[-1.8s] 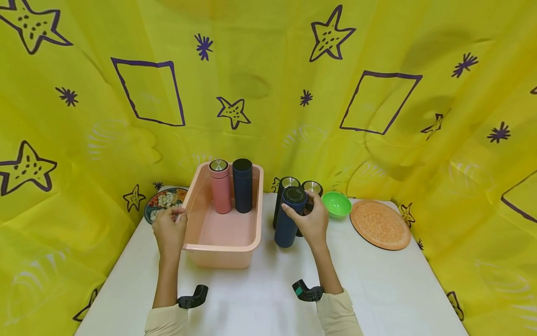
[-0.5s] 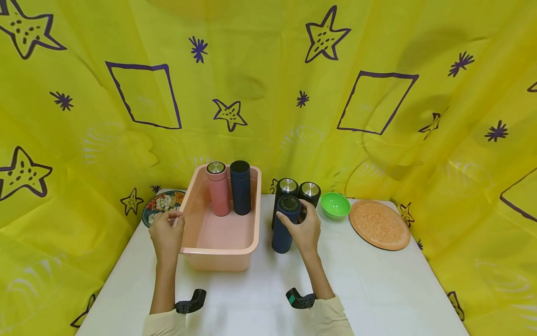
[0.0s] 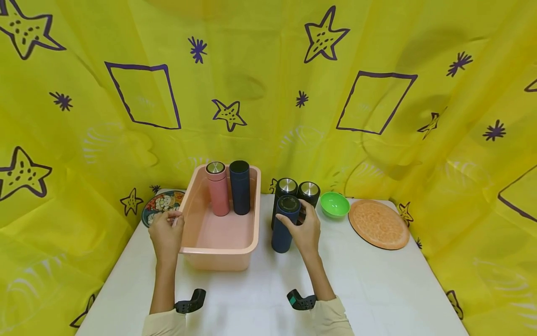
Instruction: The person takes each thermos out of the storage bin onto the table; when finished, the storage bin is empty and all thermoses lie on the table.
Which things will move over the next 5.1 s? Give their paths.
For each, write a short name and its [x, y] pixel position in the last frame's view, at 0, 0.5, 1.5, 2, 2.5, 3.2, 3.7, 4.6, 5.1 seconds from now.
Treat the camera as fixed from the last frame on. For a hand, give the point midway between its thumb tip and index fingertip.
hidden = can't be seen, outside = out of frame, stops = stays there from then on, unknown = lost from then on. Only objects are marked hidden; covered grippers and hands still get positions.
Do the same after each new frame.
right hand: [292, 209] [292, 210] [296, 198] [288, 177] [264, 168] [248, 171] [246, 170] [244, 172] [243, 175]

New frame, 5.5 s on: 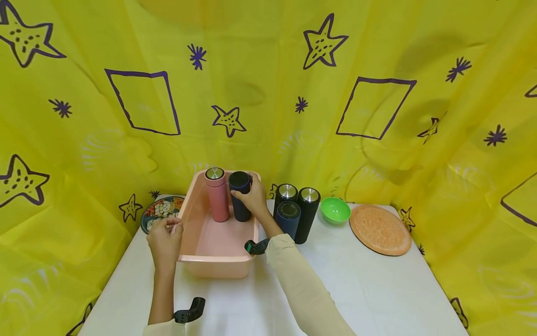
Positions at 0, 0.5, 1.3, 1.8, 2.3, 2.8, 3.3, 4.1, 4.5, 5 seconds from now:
navy blue thermos: [241, 197] [240, 202] [236, 197] [237, 191] [237, 183] [245, 174] [263, 170] [312, 182] [322, 195] [323, 212]
right hand: [242, 182] [241, 182] [238, 176] [239, 167] [240, 156] [248, 143] [273, 137] [324, 152] [335, 167] [335, 187]

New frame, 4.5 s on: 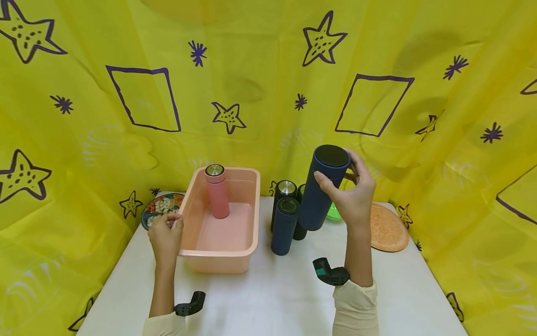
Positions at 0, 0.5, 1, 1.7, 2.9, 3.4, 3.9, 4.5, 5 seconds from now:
navy blue thermos: [321, 189] [321, 206] [316, 220] [310, 230] stops
right hand: [334, 163] [333, 183] [329, 201] [320, 212] [316, 214] [319, 212] [327, 196] [272, 180] [241, 183]

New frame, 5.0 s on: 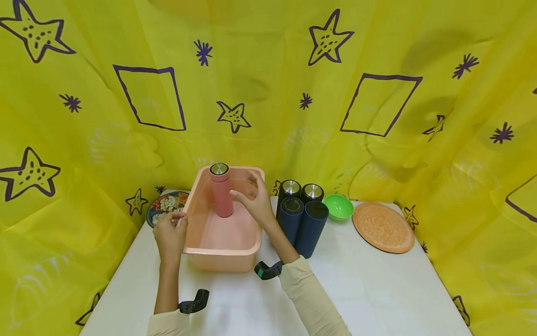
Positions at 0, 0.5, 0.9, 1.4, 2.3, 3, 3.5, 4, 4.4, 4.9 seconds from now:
pink thermos: [222, 190] [222, 190] [222, 190] [222, 191] [222, 191] [222, 193] [215, 187] [206, 177] [210, 175] [219, 181]
right hand: [245, 182] [235, 176] [229, 176] [226, 176] [223, 177] [221, 179] [215, 170] [208, 156] [210, 154] [219, 159]

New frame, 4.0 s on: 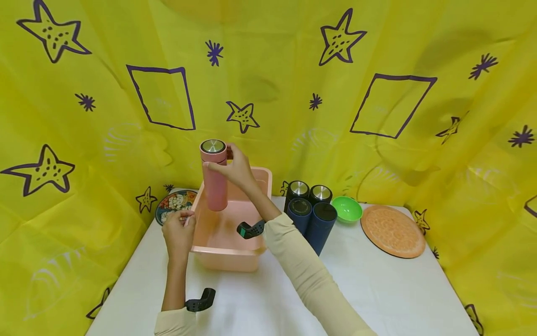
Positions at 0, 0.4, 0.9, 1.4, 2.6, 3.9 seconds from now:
pink thermos: [215, 176] [219, 175] [228, 181] [252, 189] [300, 234] [301, 249]
right hand: [217, 155] [219, 154] [228, 159] [255, 168] [308, 218] [308, 236]

